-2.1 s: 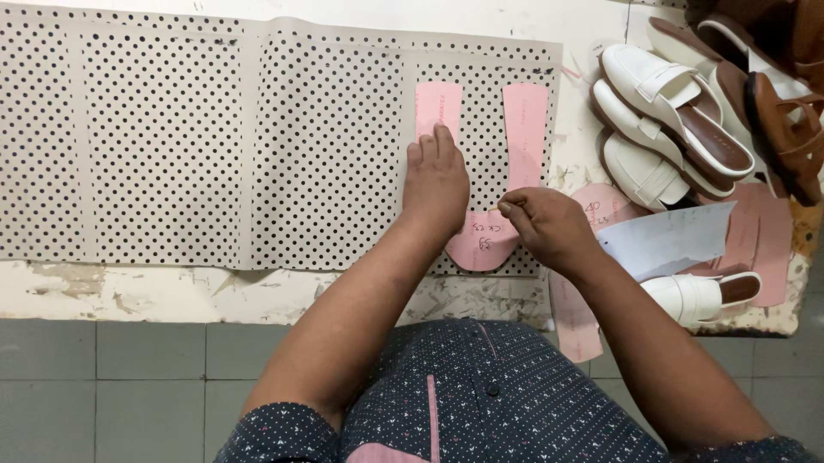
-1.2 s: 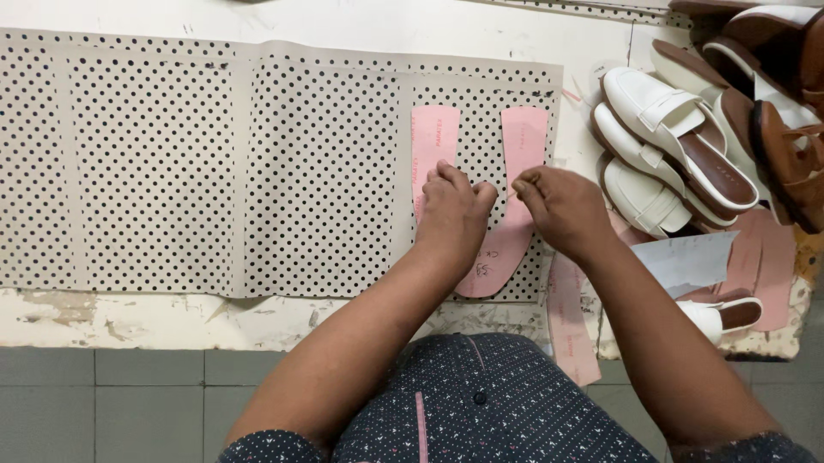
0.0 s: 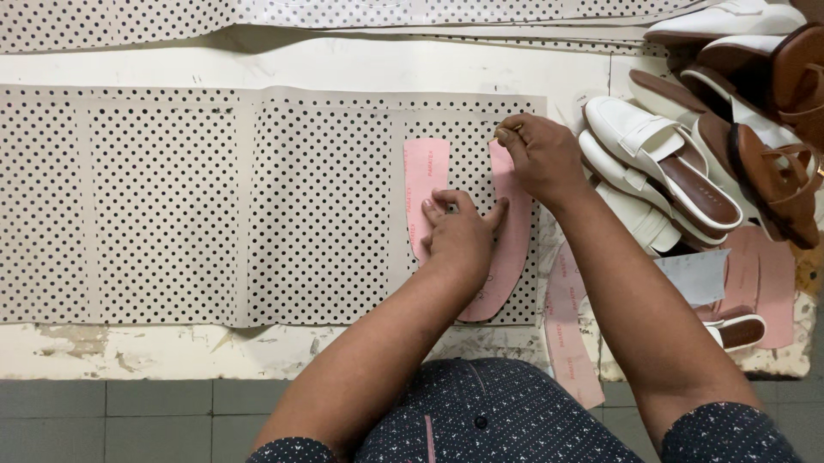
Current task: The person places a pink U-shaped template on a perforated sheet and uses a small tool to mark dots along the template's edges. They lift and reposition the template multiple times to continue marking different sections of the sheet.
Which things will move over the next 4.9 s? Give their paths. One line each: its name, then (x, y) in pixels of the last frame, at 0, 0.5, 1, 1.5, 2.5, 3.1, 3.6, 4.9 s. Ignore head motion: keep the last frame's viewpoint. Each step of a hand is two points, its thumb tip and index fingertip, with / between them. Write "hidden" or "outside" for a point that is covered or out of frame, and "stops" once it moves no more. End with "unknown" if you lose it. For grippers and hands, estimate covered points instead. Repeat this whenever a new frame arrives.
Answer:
pink U-shaped template marked 39: (497, 283) (493, 285) (495, 282) (494, 280) (486, 261) (472, 254) (477, 240) (511, 255)
thin gold marking tool: (502, 134) (505, 134) (534, 126) (549, 127) (523, 262) (485, 297) (452, 275) (423, 197)
left hand: (467, 255)/(505, 200) (457, 270)/(501, 200) (457, 265)/(500, 197) (448, 254)/(500, 194) (468, 260)/(471, 173) (439, 248)/(435, 202) (440, 244)/(434, 207) (479, 261)/(477, 236)
right hand: (499, 133)/(503, 130) (502, 132)/(505, 129) (530, 125)/(535, 126) (543, 131)/(546, 129) (520, 270)/(523, 264) (489, 305)/(490, 298) (453, 279)/(454, 273) (422, 201)/(425, 198)

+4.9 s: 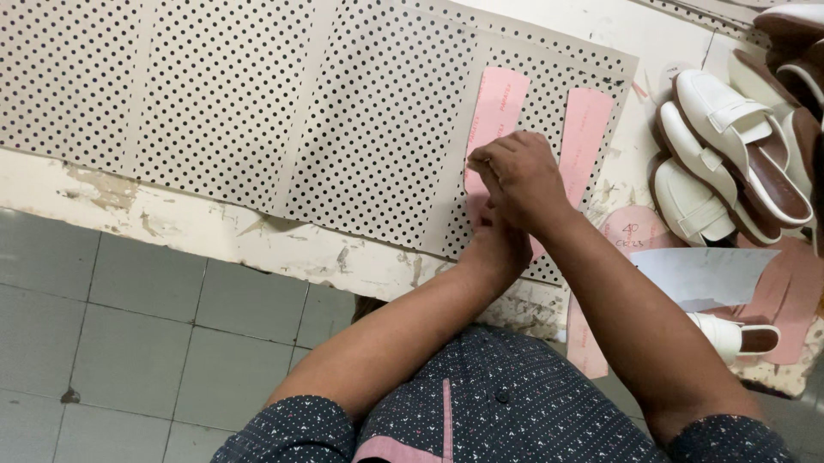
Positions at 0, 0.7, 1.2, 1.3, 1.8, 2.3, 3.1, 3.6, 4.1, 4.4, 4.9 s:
pink U-shaped template marked 39: (538, 242) (509, 238) (388, 170) (386, 167) (387, 172) (390, 176) (390, 176) (337, 171) (182, 116) (169, 141) (155, 154)
thin gold marking tool: (476, 159) (590, 278) (577, 280) (572, 280) (541, 303) (535, 301) (554, 306) (544, 300) (461, 205) (475, 118) (470, 110)
left hand: (505, 242)/(508, 217) (466, 242)/(497, 215) (377, 202)/(369, 173) (374, 199)/(366, 171) (369, 204)/(365, 173) (372, 210)/(368, 177) (374, 211)/(368, 177) (321, 201)/(315, 168) (174, 142)/(149, 108) (158, 167)/(138, 134) (141, 177)/(122, 144)
right hand: (474, 164)/(477, 161) (571, 276)/(567, 263) (555, 276)/(536, 270) (551, 274)/(533, 266) (517, 289)/(522, 282) (514, 286)/(520, 284) (524, 287)/(533, 286) (519, 281)/(526, 281) (437, 185)/(444, 187) (453, 103)/(459, 104) (444, 95)/(453, 98)

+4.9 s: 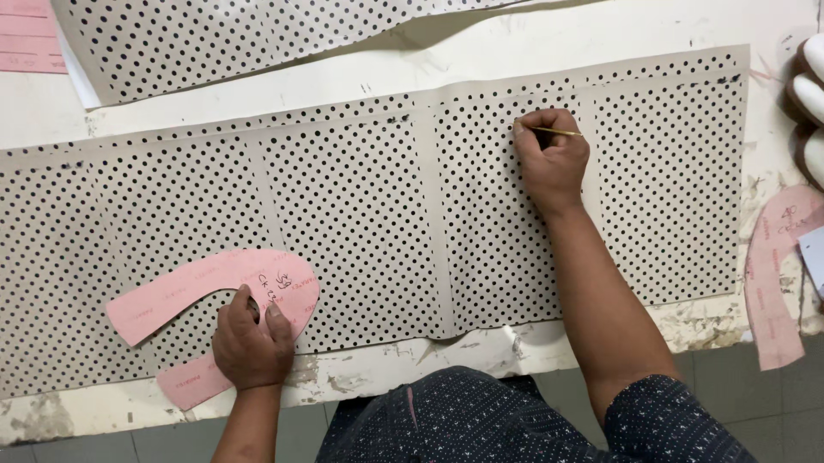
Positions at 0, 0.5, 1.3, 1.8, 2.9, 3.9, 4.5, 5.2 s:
pink U-shaped template marked 39: (273, 283) (272, 288) (281, 274) (223, 243) (222, 247) (222, 249) (227, 244) (41, 205)
thin gold marking tool: (551, 130) (550, 134) (574, 121) (449, 328) (447, 343) (452, 342) (427, 311) (433, 307)
left hand: (272, 308)/(246, 288) (272, 313)/(244, 293) (280, 299)/(250, 278) (216, 270)/(194, 243) (212, 274)/(190, 246) (212, 274)/(191, 248) (216, 265)/(197, 242) (41, 231)/(8, 208)
right hand: (518, 125)/(527, 124) (517, 131)/(524, 130) (532, 112)/(544, 109) (421, 311)/(427, 306) (423, 323)/(430, 322) (426, 325)/(432, 324) (421, 294)/(424, 287) (423, 283)/(432, 274)

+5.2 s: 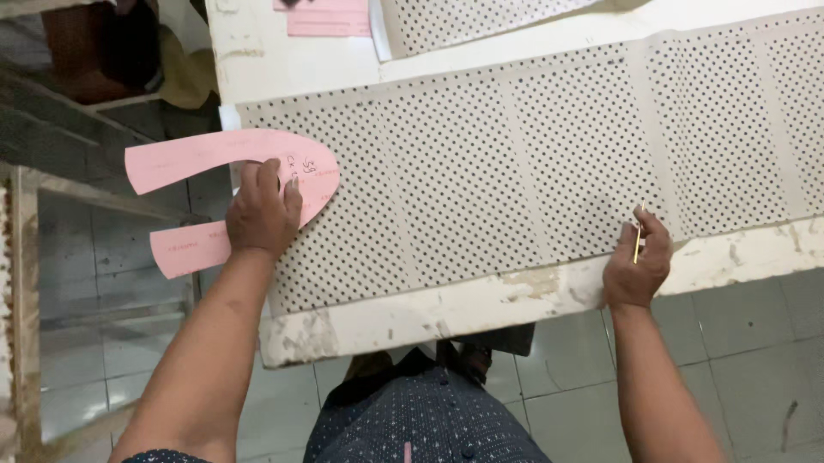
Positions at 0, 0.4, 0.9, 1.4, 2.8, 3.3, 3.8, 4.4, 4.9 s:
pink U-shaped template marked 39: (300, 165) (302, 118) (301, 118) (301, 117) hidden hidden (310, 151) (298, 111) (595, 305)
thin gold marking tool: (637, 240) (508, 139) (502, 131) (506, 131) (398, 334) (394, 332) (416, 327) hidden hidden
left hand: (295, 187)/(278, 165) (299, 141)/(285, 118) stops
right hand: (624, 220)/(634, 210) (483, 132)/(489, 130) (479, 123)/(485, 123) (482, 127)/(487, 124) (376, 319)/(382, 316) (376, 318)/(380, 316) (393, 319)/(398, 317) (508, 324)/(494, 300) (664, 364)/(641, 347)

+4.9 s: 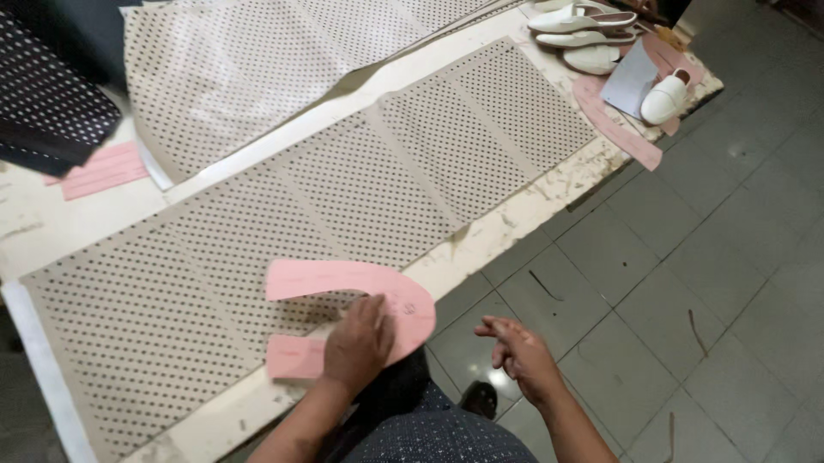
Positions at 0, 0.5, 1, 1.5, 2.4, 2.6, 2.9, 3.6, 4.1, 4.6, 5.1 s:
pink U-shaped template marked 39: (399, 306) (578, 246) (630, 141) (586, 138) (585, 124) stops
thin gold marking tool: hidden (606, 264) (641, 171) hidden hidden hidden (557, 163) hidden hidden hidden hidden
long beige perforated sheet: (350, 206) (350, 206) (359, 200) (364, 194) (354, 204) (352, 207) (350, 207) (386, 101) (397, 98) outside (365, 2)
left hand: (390, 320)/(381, 298) (456, 279)/(434, 266) (410, 256)/(417, 261) (438, 249)/(449, 249) (434, 248)/(441, 247) (428, 261)/(435, 262) (421, 257)/(425, 257) (263, 287)/(272, 291) (129, 284)/(115, 339) outside (255, 130)/(245, 139)
right hand: (502, 327)/(489, 322) (600, 258)/(599, 254) (623, 162)/(630, 155) (584, 159)/(579, 172) (553, 194)/(565, 204) (557, 181)/(570, 160) (555, 177)/(559, 176) outside outside outside outside

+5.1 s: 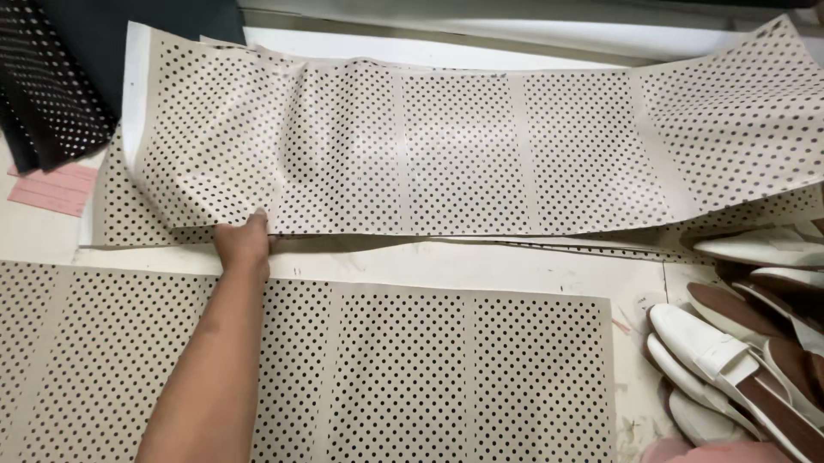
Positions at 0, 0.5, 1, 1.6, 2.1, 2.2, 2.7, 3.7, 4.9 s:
pink U-shaped template marked 39: (676, 453) (676, 453) (676, 453) (676, 453) outside outside outside outside outside
long beige perforated sheet: (457, 152) (470, 152) (461, 178) stops
white backless loafer: outside outside outside outside outside outside outside outside (780, 356)
pink U-shaped template marked 40: (644, 439) (644, 439) (644, 439) (644, 439) (644, 439) (644, 439) (644, 439) (644, 439) (572, 419)
left hand: (261, 210)/(253, 209) (211, 210)/(208, 211) (230, 269)/(161, 255) (421, 388)/(422, 352) outside/(523, 448) outside/(526, 456) outside outside outside
right hand: (744, 174)/(761, 160) (722, 195)/(746, 177) (651, 439)/(662, 421) outside outside outside outside outside outside

